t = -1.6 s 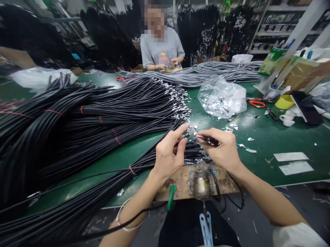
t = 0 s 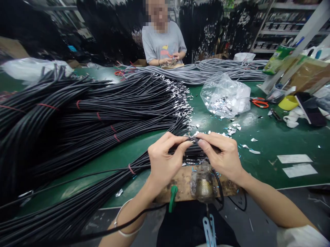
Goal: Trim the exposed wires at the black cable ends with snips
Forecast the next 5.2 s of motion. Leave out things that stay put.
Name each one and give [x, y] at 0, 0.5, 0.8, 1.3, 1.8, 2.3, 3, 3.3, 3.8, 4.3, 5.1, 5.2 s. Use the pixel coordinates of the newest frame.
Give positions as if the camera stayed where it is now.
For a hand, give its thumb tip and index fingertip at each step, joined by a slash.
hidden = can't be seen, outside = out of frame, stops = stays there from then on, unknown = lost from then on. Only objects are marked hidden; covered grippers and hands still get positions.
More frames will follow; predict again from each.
black thread snips: [214, 148] [216, 148] [201, 163] [204, 157] [204, 157] [221, 140] [213, 149] [213, 149] [218, 145] [211, 157] [216, 143] [212, 137]
black cable: [189, 139] [195, 144] [194, 143] [195, 143] [195, 143] [185, 136] [187, 139] [188, 140] [191, 141] [192, 142] stops
left hand: [188, 140]/[189, 142] [193, 146]/[197, 144] [193, 146]/[195, 146] [192, 147]/[195, 146] [191, 143]/[194, 146] [188, 137]/[186, 141] [189, 142]/[185, 145] [190, 142]/[186, 146] [190, 141]/[191, 146] [195, 143]/[192, 156] [197, 146]/[194, 150] [197, 148]/[192, 152]
right hand: [199, 142]/[192, 137] [206, 144]/[200, 144] [205, 149]/[196, 146] [212, 146]/[200, 146] [206, 146]/[199, 145] [205, 138]/[203, 133] [197, 142]/[188, 138] [198, 143]/[191, 137] [200, 142]/[197, 137] [214, 145]/[205, 139] [201, 142]/[200, 142] [198, 142]/[198, 144]

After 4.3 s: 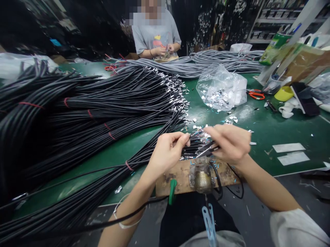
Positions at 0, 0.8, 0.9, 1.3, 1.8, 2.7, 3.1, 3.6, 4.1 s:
black thread snips: [207, 149] [212, 136] [209, 130] [214, 135] [206, 130] [210, 141] [212, 141] [216, 133] [208, 128]
black cable: [189, 136] [189, 136] [189, 138] [188, 138] [180, 137] [181, 138] [185, 136] [191, 138] [191, 137]
left hand: [191, 136]/[189, 150] [194, 140]/[191, 144] [194, 142]/[189, 146] [186, 141]/[188, 144] [182, 140]/[181, 140] [181, 139]/[180, 139] [180, 136]/[182, 142] [189, 140]/[190, 142] [189, 137]/[189, 142]
right hand: [210, 137]/[201, 131] [197, 135]/[196, 136] [194, 135]/[195, 137] [196, 133]/[200, 141] [198, 134]/[191, 124] [195, 136]/[186, 133] [197, 137]/[188, 131] [194, 136]/[198, 136] [193, 138]/[197, 136]

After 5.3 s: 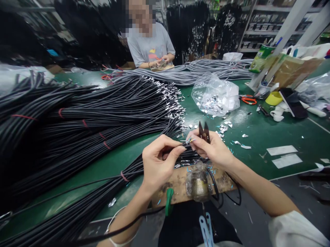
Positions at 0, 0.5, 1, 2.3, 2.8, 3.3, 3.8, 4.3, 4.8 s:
black thread snips: [204, 133] [208, 145] [208, 146] [208, 142] [206, 131] [207, 140] [203, 142] [204, 137] [208, 137]
left hand: [183, 146]/[182, 150] [178, 147]/[177, 148] [176, 147]/[176, 149] [180, 145]/[182, 153] [183, 148]/[184, 149] [185, 146]/[186, 154] [186, 145]/[184, 159] [184, 142]/[181, 159] [185, 142]/[184, 155]
right hand: [191, 137]/[187, 139] [192, 143]/[182, 142] [190, 144]/[182, 143] [192, 144]/[194, 142] [190, 140]/[194, 142] [192, 146]/[195, 149] [192, 142]/[196, 146] [197, 133]/[200, 138] [188, 140]/[195, 142]

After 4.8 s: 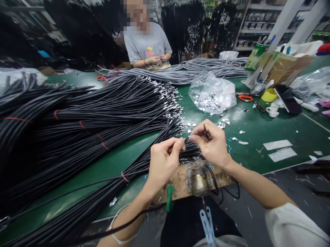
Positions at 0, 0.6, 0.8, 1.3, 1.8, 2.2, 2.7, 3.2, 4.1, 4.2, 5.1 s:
black thread snips: [207, 133] [215, 124] [211, 137] [209, 139] [209, 131] [209, 125] [212, 134] [203, 141] [192, 145] [197, 138] [211, 136]
black cable: [184, 141] [182, 140] [185, 140] [185, 140] [187, 142] [185, 141] [185, 141] [185, 139] [177, 146] hidden hidden
black cable: hidden hidden hidden hidden hidden hidden hidden hidden [163, 126] [173, 124] [184, 134]
left hand: [184, 139]/[183, 152] [181, 140]/[182, 148] [183, 142]/[183, 145] [185, 143]/[183, 146] [186, 144]/[185, 146] [183, 142]/[186, 148] [182, 142]/[184, 147] [185, 139]/[185, 145] [164, 127]/[163, 126] [172, 126]/[173, 123] [182, 139]/[190, 126]
right hand: [187, 136]/[194, 139] [204, 120]/[201, 126] [193, 136]/[191, 135] [195, 138]/[190, 136] [195, 138]/[194, 138] [192, 137]/[191, 137] [193, 139]/[191, 141] [194, 140]/[188, 135] [193, 145]/[187, 143] [194, 138]/[186, 135] [198, 132]/[192, 125]

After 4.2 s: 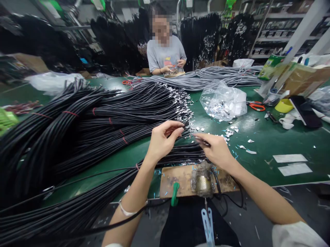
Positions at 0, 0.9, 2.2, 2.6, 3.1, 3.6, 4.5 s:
black thread snips: [203, 142] [216, 141] [212, 144] [217, 143] [206, 158] [216, 140] [212, 134]
black cable: [183, 128] [192, 137] [192, 138] [195, 140] [196, 146] [191, 138] [194, 143]
left hand: [182, 129]/[183, 127] [190, 141]/[198, 130] [189, 140]/[193, 138] [194, 142]/[194, 141] [198, 146]/[196, 158] [194, 139]/[196, 142] [190, 144]/[193, 147]
right hand: [200, 142]/[194, 138] [205, 136]/[199, 130] [199, 139]/[194, 136] [200, 140]/[197, 138] [204, 146]/[196, 144] [205, 136]/[199, 132] [197, 139]/[200, 145]

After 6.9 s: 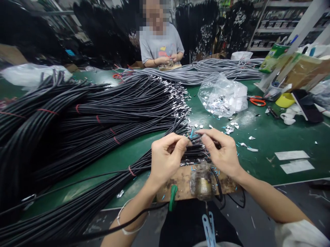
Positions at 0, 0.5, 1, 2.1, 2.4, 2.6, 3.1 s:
black thread snips: [216, 143] [217, 135] [247, 111] [212, 144] [213, 146] stops
black cable: [188, 139] [197, 142] [190, 143] [184, 142] stops
left hand: [188, 139]/[189, 148] [195, 145]/[195, 143] [191, 141]/[192, 152] [181, 142]/[184, 145] stops
right hand: [202, 138]/[195, 134] [198, 140]/[202, 141] [224, 117]/[220, 124] [198, 141]/[190, 136] stops

